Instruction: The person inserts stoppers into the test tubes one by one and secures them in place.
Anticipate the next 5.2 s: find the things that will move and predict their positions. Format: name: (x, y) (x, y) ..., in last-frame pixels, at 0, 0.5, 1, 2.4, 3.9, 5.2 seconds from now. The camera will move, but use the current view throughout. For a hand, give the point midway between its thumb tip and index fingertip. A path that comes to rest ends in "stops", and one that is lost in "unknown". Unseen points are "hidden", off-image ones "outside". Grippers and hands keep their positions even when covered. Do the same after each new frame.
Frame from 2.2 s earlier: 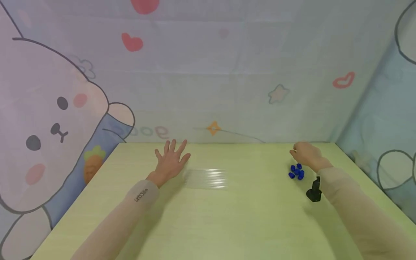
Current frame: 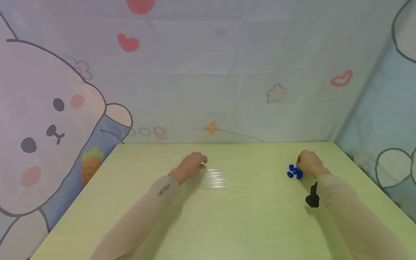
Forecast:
clear test tube: (207, 170) (207, 170) (206, 168) (206, 163) (213, 160) (220, 159)
blue stopper: (298, 165) hidden hidden hidden (265, 150) (243, 157)
left hand: (205, 163) (205, 165) (205, 165) (208, 160) (212, 158) (219, 159)
right hand: (290, 163) (291, 163) (291, 163) (291, 160) (262, 149) (242, 156)

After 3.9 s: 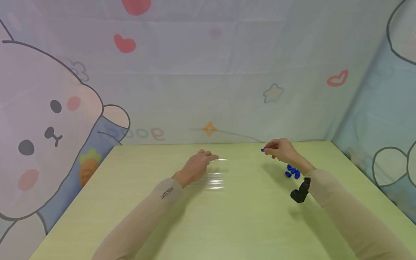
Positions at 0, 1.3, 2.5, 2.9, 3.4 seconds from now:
blue stopper: (263, 150) (241, 157) stops
left hand: (210, 158) (217, 159) (220, 159) (222, 157) (223, 157)
right hand: (260, 149) (239, 157) (236, 158) (236, 156) (237, 154)

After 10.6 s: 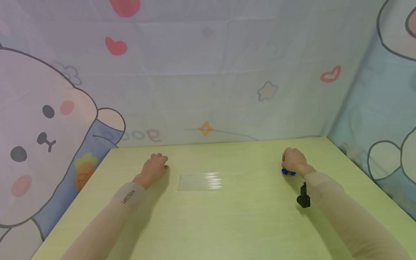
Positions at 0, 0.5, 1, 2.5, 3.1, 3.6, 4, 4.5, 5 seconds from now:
clear test tube: (200, 174) (200, 174) (200, 174) (199, 167) (201, 165) (203, 164) (206, 163) stops
blue stopper: hidden hidden hidden hidden (282, 158) (268, 157) (254, 156) (243, 157) (236, 159)
left hand: (167, 165) (183, 162) (196, 167) (202, 164) (202, 163) (205, 162) (207, 161) stops
right hand: (278, 161) (280, 160) (280, 160) (278, 160) (273, 156) (262, 153) (250, 153) (240, 157) (234, 158)

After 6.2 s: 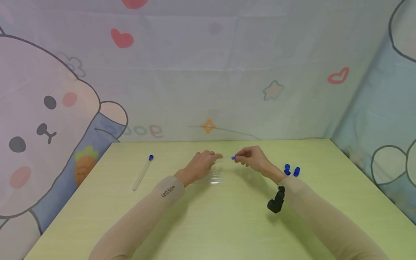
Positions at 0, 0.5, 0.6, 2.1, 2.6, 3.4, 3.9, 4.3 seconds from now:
clear test tube: (214, 160) (216, 160) (216, 160) (217, 158) (202, 148) (204, 151) stops
blue stopper: (234, 157) (235, 157) (235, 157) (244, 179) (244, 179) hidden hidden (249, 151)
left hand: (216, 159) (218, 158) (219, 158) (222, 157) (208, 147) (210, 150) stops
right hand: (233, 156) (234, 155) (234, 155) (234, 152) (242, 203) (308, 228) (281, 199) (245, 153)

